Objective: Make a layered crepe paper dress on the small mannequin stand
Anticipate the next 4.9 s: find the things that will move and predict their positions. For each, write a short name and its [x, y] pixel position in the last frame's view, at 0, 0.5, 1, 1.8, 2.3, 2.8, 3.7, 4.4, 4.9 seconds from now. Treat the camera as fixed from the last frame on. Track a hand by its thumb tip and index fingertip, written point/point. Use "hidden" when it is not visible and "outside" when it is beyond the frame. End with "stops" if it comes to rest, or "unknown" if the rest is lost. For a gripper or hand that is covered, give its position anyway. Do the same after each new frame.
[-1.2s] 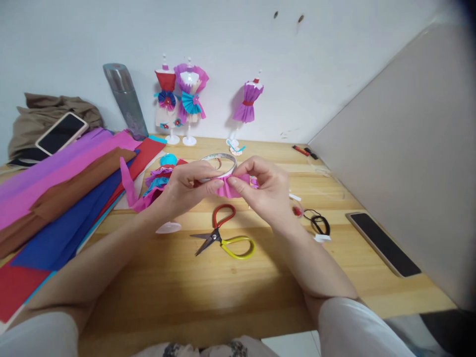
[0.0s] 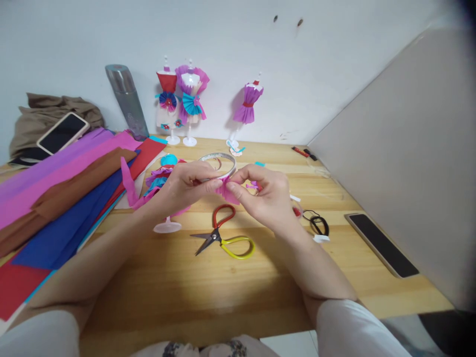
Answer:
pleated pink crepe paper piece: [225, 192] [226, 189] [227, 193] [228, 188] [228, 193] [218, 188] [207, 177] [213, 180] [214, 192]
thin white tape roll: hidden hidden [221, 168] [221, 166] [220, 169] [222, 171] [219, 159] [222, 158] [216, 173]
right hand: [230, 182]/[231, 192] [233, 178]/[235, 187] [228, 180]/[240, 184] [233, 178]/[235, 183] [227, 182]/[244, 174] [230, 175]/[234, 185] [226, 174]/[226, 179] [230, 172]/[227, 176] [224, 176]/[226, 180]

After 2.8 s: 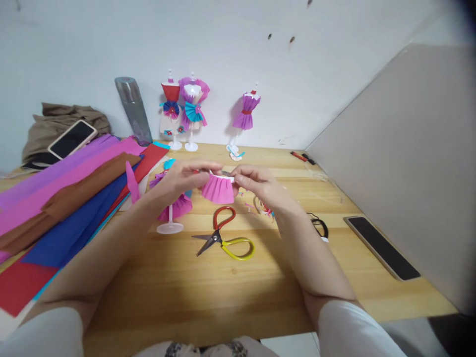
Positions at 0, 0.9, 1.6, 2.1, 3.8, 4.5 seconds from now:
pleated pink crepe paper piece: [219, 189] [209, 180] [214, 182] [215, 194] [186, 148] [196, 162]
thin white tape roll: [222, 174] [220, 162] [223, 161] [217, 175] [187, 134] [187, 141]
red and yellow scissors: [220, 237] [220, 237] [220, 237] [220, 237] [242, 224] [228, 185]
left hand: [213, 175]/[221, 172] [203, 167]/[201, 167] [210, 176]/[210, 177] [209, 189]/[206, 192] [177, 145]/[176, 147] [188, 162]/[182, 161]
right hand: [229, 177]/[234, 187] [227, 176]/[227, 182] [230, 175]/[228, 179] [224, 179]/[226, 183] [234, 240]/[223, 229] [242, 189]/[215, 204]

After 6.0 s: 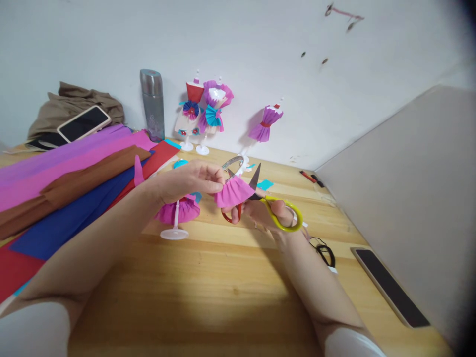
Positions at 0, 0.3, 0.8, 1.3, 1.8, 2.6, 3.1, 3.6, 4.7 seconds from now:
pleated pink crepe paper piece: [234, 192] [234, 193] [231, 191] [228, 195] [220, 189] [203, 170] [218, 203] hidden [231, 194]
thin white tape roll: [234, 166] [235, 168] [235, 166] [232, 169] [224, 165] [203, 145] [225, 175] [230, 208] [236, 220]
red and yellow scissors: [259, 199] [260, 199] [257, 200] [256, 201] [247, 202] [245, 226] [233, 235] stops
left hand: [225, 193]/[218, 192] [225, 193]/[218, 192] [225, 193]/[216, 190] [223, 194]/[215, 190] [216, 186]/[207, 183] [200, 167]/[192, 166] [212, 191]/[207, 194] unknown
right hand: [278, 207]/[244, 218] [281, 208]/[243, 219] [266, 211]/[239, 206] [261, 212]/[241, 208] [252, 206]/[233, 208] [237, 238]/[240, 232] [251, 206]/[237, 209] [247, 209]/[232, 212] [241, 197]/[241, 205]

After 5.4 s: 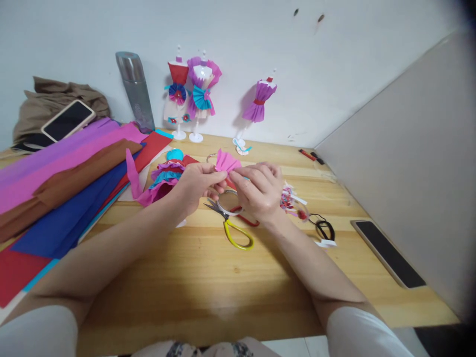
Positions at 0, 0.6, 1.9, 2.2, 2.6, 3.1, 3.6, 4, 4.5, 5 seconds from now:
pleated pink crepe paper piece: [227, 163] [233, 163] [232, 171] [233, 173] [234, 179] [237, 178] [236, 176] [236, 178] [235, 184] [229, 189]
left hand: [228, 174]/[225, 180] [227, 172]/[226, 178] [233, 179]/[231, 177] [232, 180]/[230, 180] [232, 188]/[230, 187] [235, 195]/[231, 185] [231, 177]/[225, 178] [226, 178]/[225, 181] [225, 183]/[225, 187] [223, 186]/[223, 192]
right hand: [235, 180]/[223, 178] [247, 163]/[238, 166] [236, 175]/[240, 180] [244, 168]/[247, 175] [236, 175]/[241, 182] [238, 172]/[244, 180] [241, 171]/[242, 176] [247, 168]/[247, 167] [239, 172]/[244, 179] [230, 182]/[232, 181]

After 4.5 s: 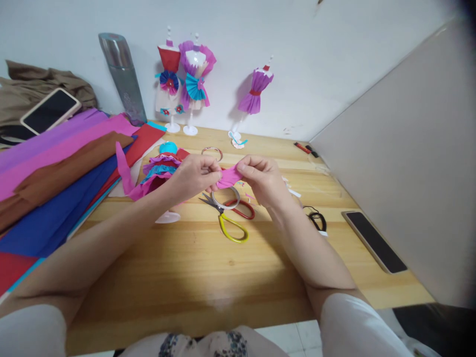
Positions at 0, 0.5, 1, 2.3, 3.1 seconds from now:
pleated pink crepe paper piece: [229, 178] [223, 183] [222, 192] [237, 179] [226, 180]
left hand: [219, 177]/[219, 181] [217, 180]/[217, 186] [224, 182]/[220, 182] [230, 162]/[238, 160] [214, 171]/[227, 165]
right hand: [233, 165]/[238, 172] [224, 176]/[226, 175] [224, 182]/[227, 188] [231, 165]/[239, 172] [226, 164]/[223, 169]

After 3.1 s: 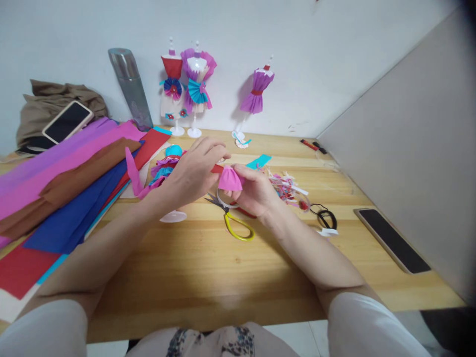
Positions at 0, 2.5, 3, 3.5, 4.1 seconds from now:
pleated pink crepe paper piece: [230, 179] [232, 174] [197, 208] [189, 191] hidden
small mannequin with layered pink, blue and red dress: [167, 173] [167, 173] [167, 173] [164, 193] [165, 191]
left hand: [217, 171]/[230, 164] [207, 168]/[221, 155] [180, 181]/[189, 171] [187, 171]/[182, 178] [187, 168]/[181, 178]
right hand: [229, 164]/[227, 168] [225, 175]/[226, 176] [193, 205]/[197, 209] [185, 189]/[188, 191] [193, 180]/[194, 183]

